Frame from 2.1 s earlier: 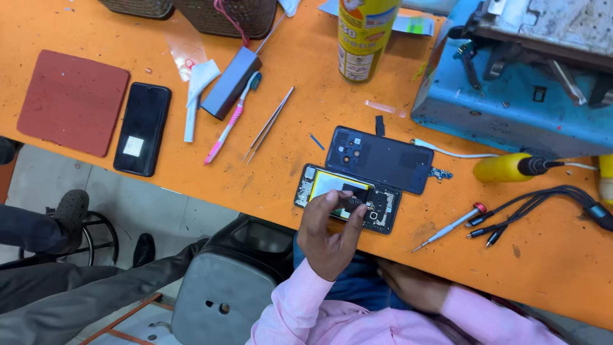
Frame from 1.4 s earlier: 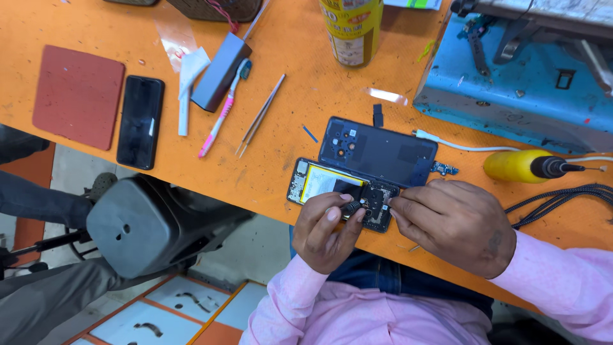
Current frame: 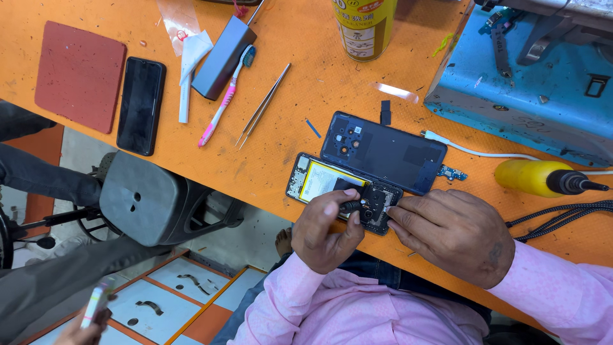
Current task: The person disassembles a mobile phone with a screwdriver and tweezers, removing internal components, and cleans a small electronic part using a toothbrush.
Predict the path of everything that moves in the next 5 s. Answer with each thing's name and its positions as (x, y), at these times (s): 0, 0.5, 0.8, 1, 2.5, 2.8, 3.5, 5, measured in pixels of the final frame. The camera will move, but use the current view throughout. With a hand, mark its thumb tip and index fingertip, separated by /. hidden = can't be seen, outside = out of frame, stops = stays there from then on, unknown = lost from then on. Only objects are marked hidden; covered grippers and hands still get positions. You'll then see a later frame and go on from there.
black precision screwdriver: (348, 206) (366, 214) (359, 213) (369, 208) (378, 220) (372, 220) (366, 222) hidden
left hand: (358, 210)/(333, 202) (381, 210)/(368, 204) (375, 208)/(357, 189) (374, 224)/(364, 214) (390, 225)/(375, 227) (383, 222)/(361, 222) (384, 223)/(352, 223) (383, 236)/(388, 235)
right hand: (396, 233)/(394, 213) (398, 235)/(394, 219) (396, 234)/(394, 218) (399, 235)/(396, 219) (400, 234)/(400, 212) (405, 239)/(394, 220) (407, 236)/(394, 218) (414, 236)/(397, 219)

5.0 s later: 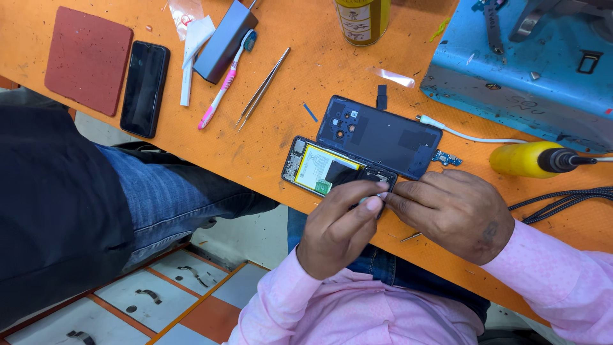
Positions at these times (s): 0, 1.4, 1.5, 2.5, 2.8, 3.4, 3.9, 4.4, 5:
black precision screwdriver: hidden hidden (364, 187) (366, 164) (357, 167) (353, 175) (355, 178) (356, 180) (362, 170)
left hand: (374, 211)/(375, 200) (374, 214)/(381, 203) (390, 212)/(374, 193) (382, 170)/(350, 148) (376, 174)/(336, 152) (381, 189)/(327, 157) (380, 192)/(332, 161) (381, 194)/(335, 165) (377, 176)/(346, 161)
right hand: (406, 215)/(389, 198) (401, 200)/(399, 187) (401, 202)/(398, 186) (400, 204)/(396, 187) stops

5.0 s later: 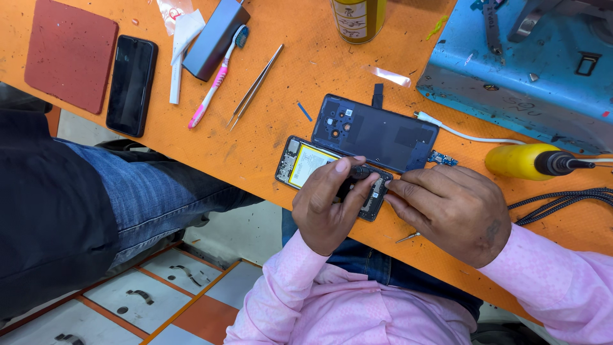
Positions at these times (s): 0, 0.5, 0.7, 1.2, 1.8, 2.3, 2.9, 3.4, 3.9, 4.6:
black precision screwdriver: (357, 172) (378, 181) hidden hidden hidden hidden hidden (344, 160) (337, 153) (342, 156)
left hand: (372, 177)/(340, 164) (376, 184)/(373, 168) (390, 175)/(383, 161) (372, 192)/(380, 170) (395, 183)/(399, 160) (393, 178)/(386, 158) (393, 191)/(382, 160) (362, 169)/(325, 143) (355, 162)/(314, 140) (360, 167)/(316, 141)

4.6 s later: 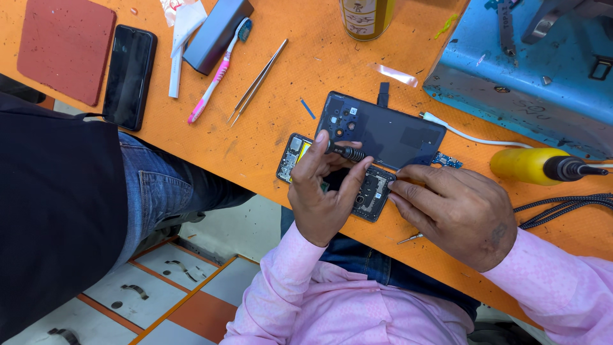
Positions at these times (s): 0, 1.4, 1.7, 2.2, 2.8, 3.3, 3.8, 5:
black precision screwdriver: (347, 152) (373, 196) (382, 188) hidden hidden hidden hidden (350, 161)
left hand: (365, 163)/(322, 136) (389, 206)/(395, 190) (401, 197)/(390, 187) (386, 213)/(395, 199) (392, 194)/(388, 174) (384, 205)/(390, 188) (399, 193)/(400, 173) (366, 168)/(328, 153)
right hand: (397, 203)/(397, 190) (404, 200)/(401, 183) (404, 198)/(402, 183) (403, 198)/(404, 182) (406, 193)/(407, 184) (406, 195)/(409, 185) (406, 194)/(406, 183) (404, 192)/(405, 179)

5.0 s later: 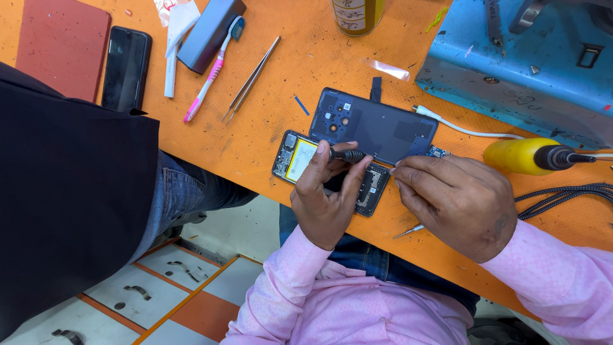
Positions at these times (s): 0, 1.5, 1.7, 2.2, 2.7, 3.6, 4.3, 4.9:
black precision screwdriver: (347, 155) (340, 169) (336, 174) (301, 200) (317, 200) (330, 209) (360, 219) hidden
left hand: (363, 162)/(323, 147) (371, 182)/(308, 152) (367, 186)/(301, 157) (328, 207)/(269, 189) (345, 209)/(289, 193) (353, 211)/(301, 206) (361, 240)/(364, 231) (360, 219)/(356, 213)
right hand: (401, 186)/(402, 173) (398, 188)/(405, 177) (399, 189)/(403, 180) (398, 206)/(391, 191) (390, 225)/(381, 207) stops

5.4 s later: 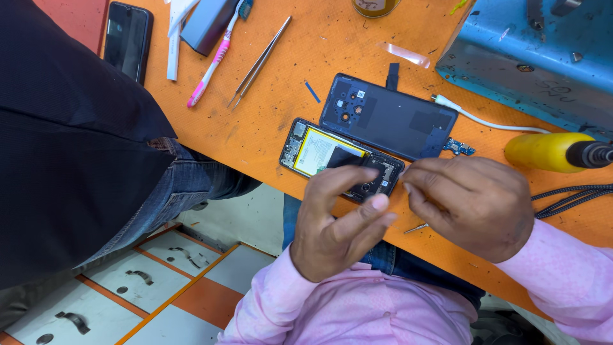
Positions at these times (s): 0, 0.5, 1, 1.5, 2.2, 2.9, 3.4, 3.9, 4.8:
black precision screwdriver: hidden hidden hidden hidden (323, 192) (343, 202) (342, 200) (336, 200) (335, 193)
left hand: (384, 219)/(372, 205) (382, 201)/(363, 182) (368, 216)/(376, 206) (383, 195)/(373, 179) (346, 199)/(292, 180) (368, 213)/(306, 196) (368, 212)/(305, 193) (353, 209)/(311, 196) (352, 198)/(322, 188)
right hand: (411, 186)/(410, 177) (430, 172)/(435, 175) (401, 240)/(387, 227) (399, 214)/(397, 198) (397, 206)/(401, 194) (395, 211)/(399, 194) (397, 214)/(398, 195) (393, 212)/(397, 183) (391, 212)/(388, 195)

